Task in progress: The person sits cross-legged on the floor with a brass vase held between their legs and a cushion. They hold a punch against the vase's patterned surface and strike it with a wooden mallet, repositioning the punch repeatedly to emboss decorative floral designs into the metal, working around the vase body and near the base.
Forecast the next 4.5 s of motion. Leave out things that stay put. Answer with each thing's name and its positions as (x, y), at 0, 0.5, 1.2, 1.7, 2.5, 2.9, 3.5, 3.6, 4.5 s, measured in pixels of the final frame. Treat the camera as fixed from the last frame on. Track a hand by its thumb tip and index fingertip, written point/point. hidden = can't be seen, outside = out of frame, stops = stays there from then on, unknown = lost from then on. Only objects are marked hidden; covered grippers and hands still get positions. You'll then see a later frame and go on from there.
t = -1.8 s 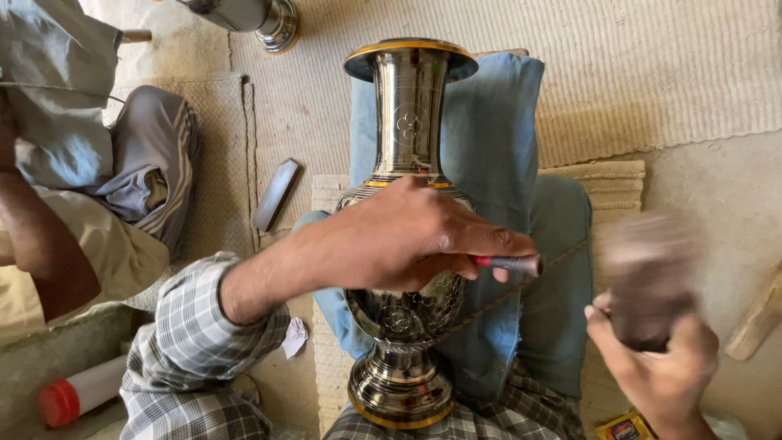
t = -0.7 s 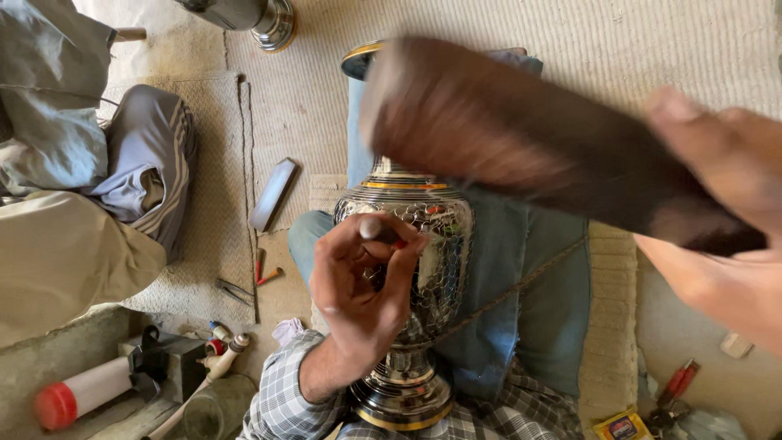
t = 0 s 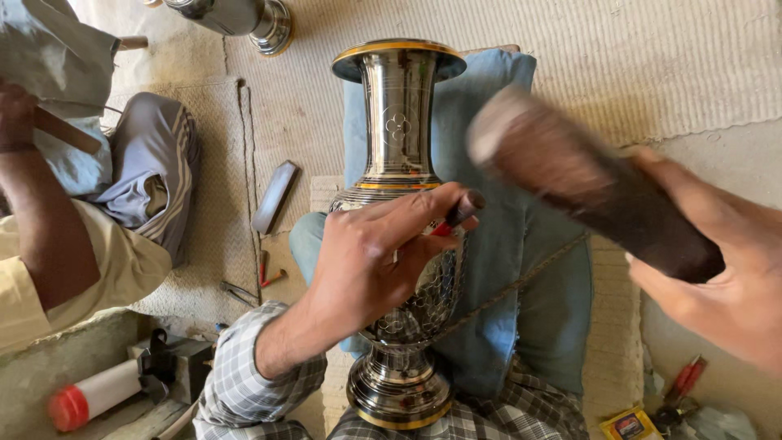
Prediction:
metal punch with red band: (453, 218) (490, 221) (491, 230) (434, 214) (448, 215) (498, 233) (506, 257) (505, 266) (504, 258)
dark wooden mallet: (593, 186) (603, 245) (588, 242) (555, 205) (589, 173) (635, 219) (649, 280) (666, 307) (567, 287)
left hand: (443, 239)/(455, 194) (470, 244)/(509, 198) (472, 249)/(512, 214) (433, 227)/(443, 205) (444, 234)/(448, 198) (477, 252)/(517, 215) (485, 277)/(547, 252) (479, 280)/(536, 264) (477, 276)/(531, 254)
right hand: (634, 243)/(644, 147) (576, 297)/(618, 235) (587, 285)/(624, 229) (617, 255)/(597, 176) (644, 244)/(651, 140) (595, 286)/(634, 223) (557, 315)/(618, 281) (574, 316)/(648, 290) (545, 319)/(594, 284)

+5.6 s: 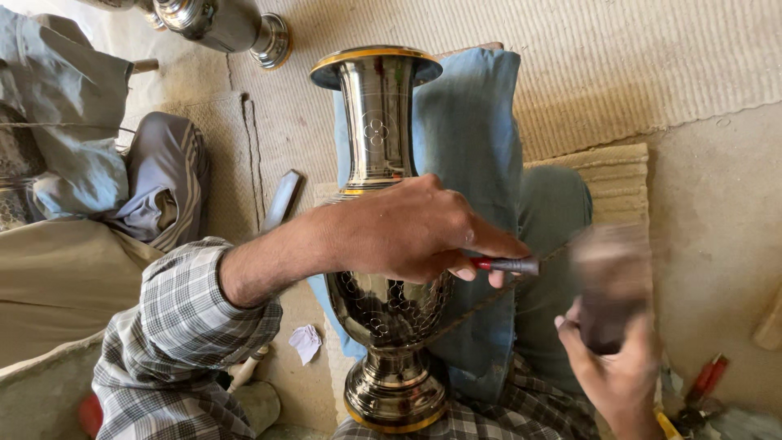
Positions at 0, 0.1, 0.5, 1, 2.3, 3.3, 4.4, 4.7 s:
metal punch with red band: (501, 264) (501, 263) (413, 213) (485, 243) (502, 262) (478, 254) (412, 271) (431, 243)
dark wooden mallet: (611, 288) (629, 290) (661, 332) (643, 295) (648, 266) (581, 223) (537, 236) (562, 211)
left hand: (476, 283)/(529, 261) (482, 281)/(529, 260) (416, 234)/(428, 191) (477, 265)/(501, 215) (474, 282)/(522, 251) (445, 263)/(488, 226) (420, 275)/(410, 248) (434, 255)/(428, 224)
right hand: (562, 318)/(587, 301) (571, 322)/(612, 291) (561, 332)/(606, 293) (556, 342)/(574, 330) (572, 321)/(638, 267) (602, 288)/(623, 206) (632, 266)/(562, 192) (631, 261)/(626, 189)

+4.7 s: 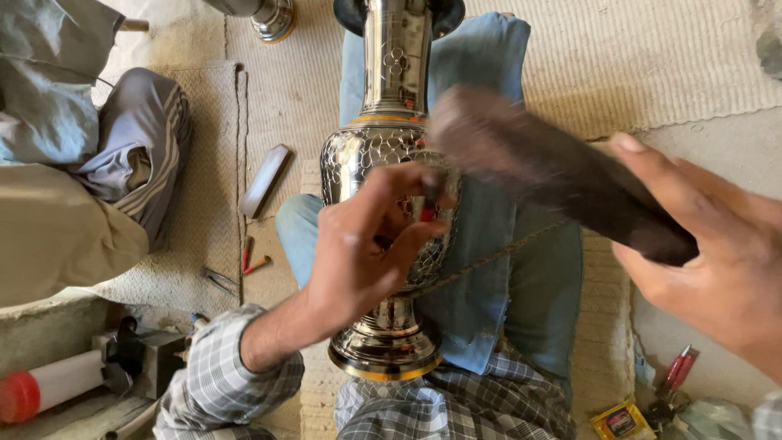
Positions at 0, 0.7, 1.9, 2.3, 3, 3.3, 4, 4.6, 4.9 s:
metal punch with red band: (430, 203) (488, 223) (502, 251) (459, 219) (412, 230) (420, 228) (443, 222) (481, 230) (492, 245)
dark wooden mallet: (562, 175) (586, 239) (650, 268) (645, 180) (529, 200) (511, 216) (609, 204) (617, 238) (574, 267)
left hand: (432, 217)/(429, 182) (463, 245)/(514, 201) (474, 273)/(522, 237) (425, 241)/(463, 203) (411, 239)/(412, 228) (401, 248)/(377, 247) (434, 239)/(448, 204) (456, 249)/(495, 208) (471, 270)/(521, 227)
right hand: (623, 230)/(629, 143) (598, 289)/(619, 260) (569, 296)/(611, 279) (599, 263)/(638, 205) (637, 244)/(579, 158) (660, 255)/(559, 185) (662, 258)/(680, 198) (580, 300)/(621, 244) (568, 315)/(606, 266)

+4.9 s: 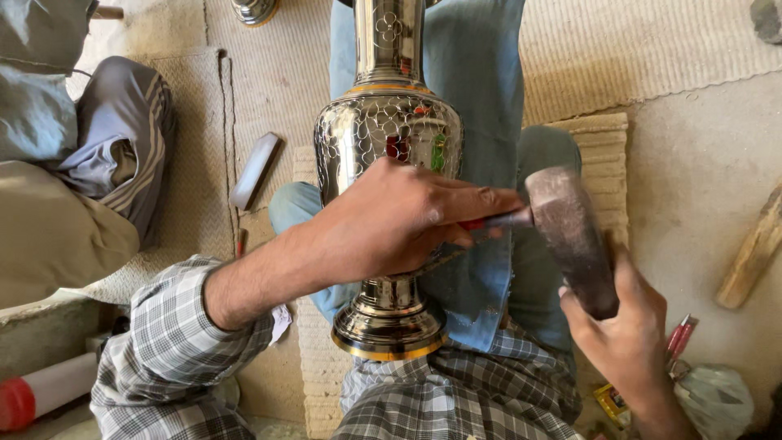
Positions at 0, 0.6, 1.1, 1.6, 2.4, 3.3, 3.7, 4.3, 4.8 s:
metal punch with red band: (495, 220) (493, 218) (413, 217) (427, 216) (448, 215) (501, 264) (499, 270) (483, 236) (432, 245)
dark wooden mallet: (574, 242) (571, 223) (547, 178) (504, 200) (587, 192) (592, 287) (573, 288) (726, 226) (646, 189)
left hand: (474, 247)/(524, 200) (431, 219)/(500, 193) (412, 224)/(418, 200) (402, 237)/(381, 222) (437, 229)/(449, 195) (479, 274)/(530, 264) (478, 271)/(527, 270) (436, 246)/(485, 211) (416, 237)/(431, 228)
right hand: (569, 290)/(606, 239) (585, 273)/(612, 220) (629, 224)/(622, 135) (642, 250)/(574, 172) (627, 266)/(630, 208) (545, 310)/(581, 296) (546, 304)/(594, 283) (632, 256)/(655, 235) (637, 261)/(637, 226)

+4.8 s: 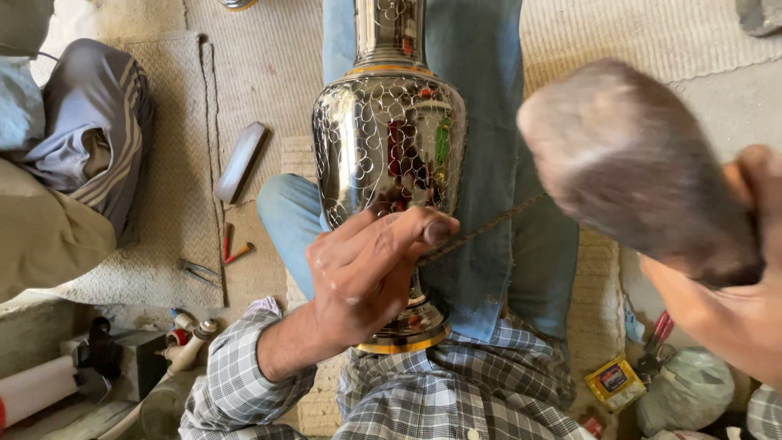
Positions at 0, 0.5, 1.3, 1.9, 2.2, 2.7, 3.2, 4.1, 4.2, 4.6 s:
metal punch with red band: (433, 235) (423, 227) (407, 216) (500, 228) (506, 233) (510, 266) (499, 284) (481, 238) (478, 233) (446, 236)
dark wooden mallet: (641, 177) (536, 257) (577, 233) (688, 288) (633, 256) (617, 286) (563, 297) (566, 242) (664, 212) (532, 238)
left hand: (415, 227)/(433, 217) (422, 261)/(389, 239) (421, 227)/(416, 202) (468, 233)/(523, 204) (470, 246)/(534, 218) (484, 278)/(544, 267) (471, 277)/(522, 302) (424, 243)/(493, 210) (433, 233)/(481, 208) (391, 258)/(400, 224)
right hand: (632, 249)/(633, 214) (660, 279)/(583, 231) (637, 258)/(651, 202) (593, 285)/(687, 265) (560, 290)/(623, 252) (539, 293)/(595, 278) (527, 299)/(582, 298) (596, 272)/(629, 244) (589, 267)/(663, 206) (642, 261)/(614, 200)

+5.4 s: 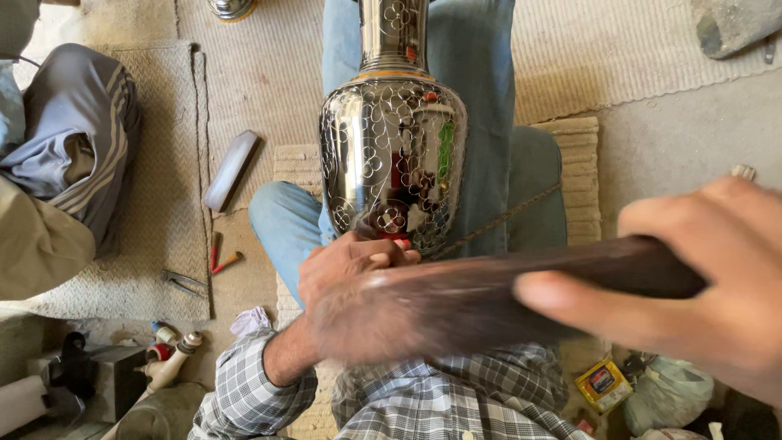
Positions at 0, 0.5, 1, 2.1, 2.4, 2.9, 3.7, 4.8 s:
metal punch with red band: (401, 247) (425, 245) (466, 241) (484, 255) (489, 258) (496, 259) (291, 229) (350, 174)
dark wooden mallet: (501, 299) (533, 276) (597, 256) (540, 261) (568, 275) (556, 278) hidden (606, 342)
left hand: (409, 298)/(402, 276) (423, 243)/(418, 229) (442, 243)/(472, 221) (415, 260)/(465, 241) (415, 253)/(487, 241) (425, 241)/(511, 247) (306, 231)/(281, 205) (366, 189)/(344, 141)
right hand: (614, 306)/(547, 289) (644, 291)/(578, 238) (593, 281)/(655, 244) (595, 284)/(600, 254) (578, 285)/(611, 259) (541, 302)/(582, 270) (498, 281)/(525, 259) (463, 293)/(507, 241)

